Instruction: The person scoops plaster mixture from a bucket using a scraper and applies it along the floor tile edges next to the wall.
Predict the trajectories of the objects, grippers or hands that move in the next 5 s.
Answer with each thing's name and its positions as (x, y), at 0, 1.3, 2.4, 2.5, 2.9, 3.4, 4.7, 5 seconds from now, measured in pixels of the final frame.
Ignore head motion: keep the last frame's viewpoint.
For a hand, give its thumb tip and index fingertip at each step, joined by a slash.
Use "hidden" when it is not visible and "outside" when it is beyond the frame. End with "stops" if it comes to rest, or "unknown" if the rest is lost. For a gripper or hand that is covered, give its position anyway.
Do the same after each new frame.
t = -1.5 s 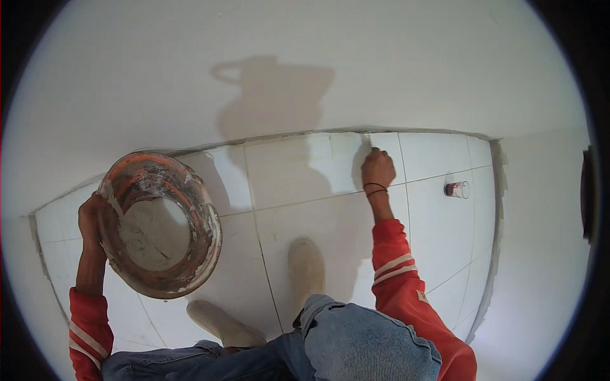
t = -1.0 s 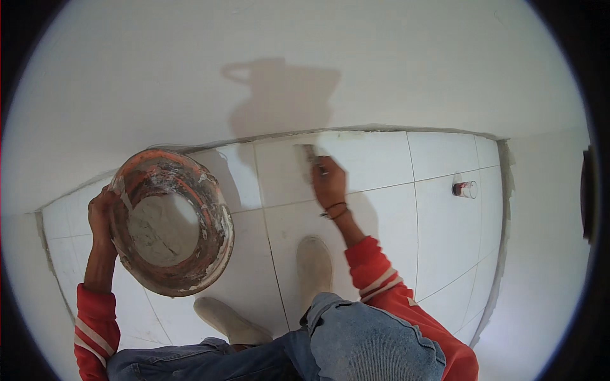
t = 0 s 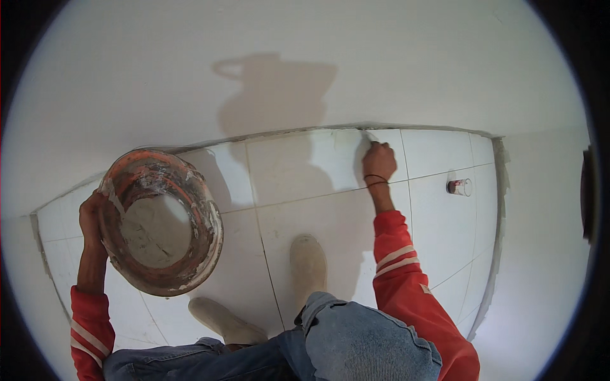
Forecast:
flat plaster scraper: (370, 138) (298, 158) (314, 153) (323, 152) (358, 151) (367, 144) (264, 159) (374, 162)
left hand: (99, 197)/(111, 188) (101, 201)/(110, 198) (101, 193)/(110, 190) (101, 193)/(111, 189) (102, 199)/(109, 198) (99, 200)/(107, 201) (101, 197)/(110, 190) (103, 200)/(111, 196)
right hand: (370, 150)/(371, 149) (301, 168)/(293, 159) (324, 157)/(309, 158) (334, 156)/(319, 157) (366, 156)/(354, 153) (375, 154)/(368, 140) (274, 168)/(275, 165) (371, 157)/(373, 158)

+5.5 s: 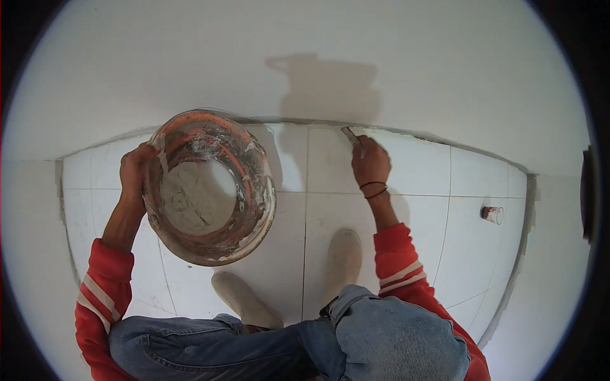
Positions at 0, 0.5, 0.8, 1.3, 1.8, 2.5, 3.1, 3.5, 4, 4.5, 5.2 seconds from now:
orange plaster-stained bucket: (209, 188) (206, 188) (205, 189) (204, 189) (215, 184) (223, 181) (211, 187) (204, 185) stops
flat plaster scraper: (353, 139) (325, 206) (390, 182) (306, 190) (230, 180) (206, 186) (271, 180) (428, 154) (416, 156) (405, 136) (405, 148)
left hand: (149, 150)/(158, 149) (147, 149)/(154, 150) (145, 150)/(154, 152) (147, 147)/(155, 148) (183, 140)/(188, 142) (198, 139)/(198, 145) (152, 145)/(162, 141) (148, 141)/(164, 134) (149, 136)/(165, 127) (150, 135)/(165, 129) (147, 143)/(164, 135)
right hand: (354, 146)/(354, 143) (342, 203)/(334, 199) (393, 187)/(392, 181) (323, 193)/(318, 189) (236, 176)/(244, 173) (202, 187)/(207, 172) (284, 177)/(271, 168) (433, 166)/(433, 156) (415, 167)/(413, 155) (404, 146)/(404, 139) (405, 162)/(401, 151)

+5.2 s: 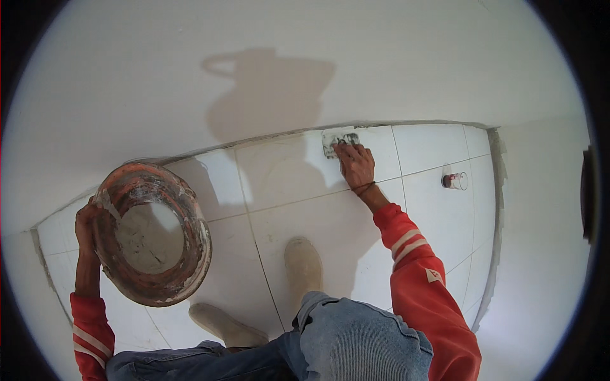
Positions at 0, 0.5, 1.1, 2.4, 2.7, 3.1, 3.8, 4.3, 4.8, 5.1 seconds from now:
flat plaster scraper: (340, 144) (354, 133) (289, 139) (291, 149) (281, 176) (294, 145) (327, 145) (326, 169) (331, 144) (331, 144)
right hand: (344, 158)/(336, 148) (359, 145)/(358, 137) (291, 153)/(292, 149) (298, 161)/(288, 152) (293, 178)/(283, 173) (300, 153)/(291, 144) (336, 156)/(325, 146) (337, 177)/(326, 169) (336, 152)/(326, 142) (336, 154)/(327, 143)

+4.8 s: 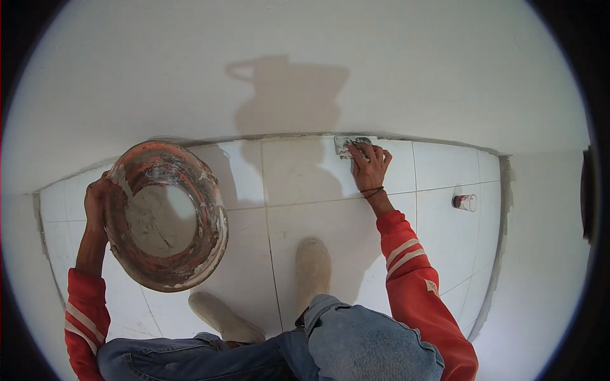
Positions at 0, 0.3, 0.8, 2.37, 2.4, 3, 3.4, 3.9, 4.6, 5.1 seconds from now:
flat plaster scraper: (353, 147) (353, 147) (383, 148) (303, 148) (302, 148) (276, 164) (304, 159) (373, 160) (324, 155) (314, 179)
right hand: (356, 155)/(349, 144) (356, 157)/(349, 145) (390, 161)/(387, 150) (306, 157)/(297, 148) (306, 159)/(297, 151) (289, 167)/(278, 168) (315, 163)/(304, 161) (383, 165)/(373, 161) (320, 168)/(323, 166) (321, 182)/(315, 174)

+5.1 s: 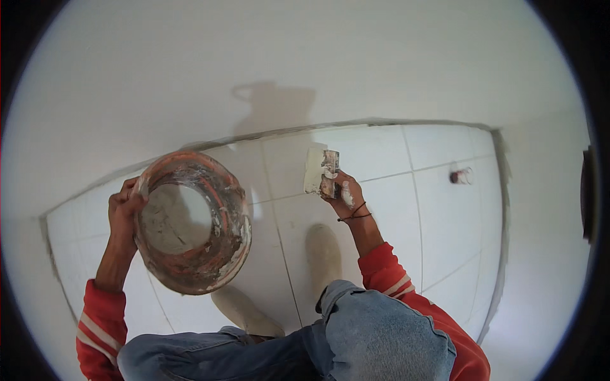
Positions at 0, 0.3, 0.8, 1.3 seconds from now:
orange plaster-stained bucket: (193, 223) (207, 215) (219, 214) (198, 218)
flat plaster scraper: (322, 172) (374, 217) (395, 202) (293, 162)
left hand: (139, 200)/(147, 185) (156, 188)/(169, 169) (177, 182)/(184, 174) (145, 191)/(155, 182)
right hand: (329, 174)/(322, 168) (387, 219)/(379, 209) (400, 204)/(403, 200) (304, 173)/(305, 171)

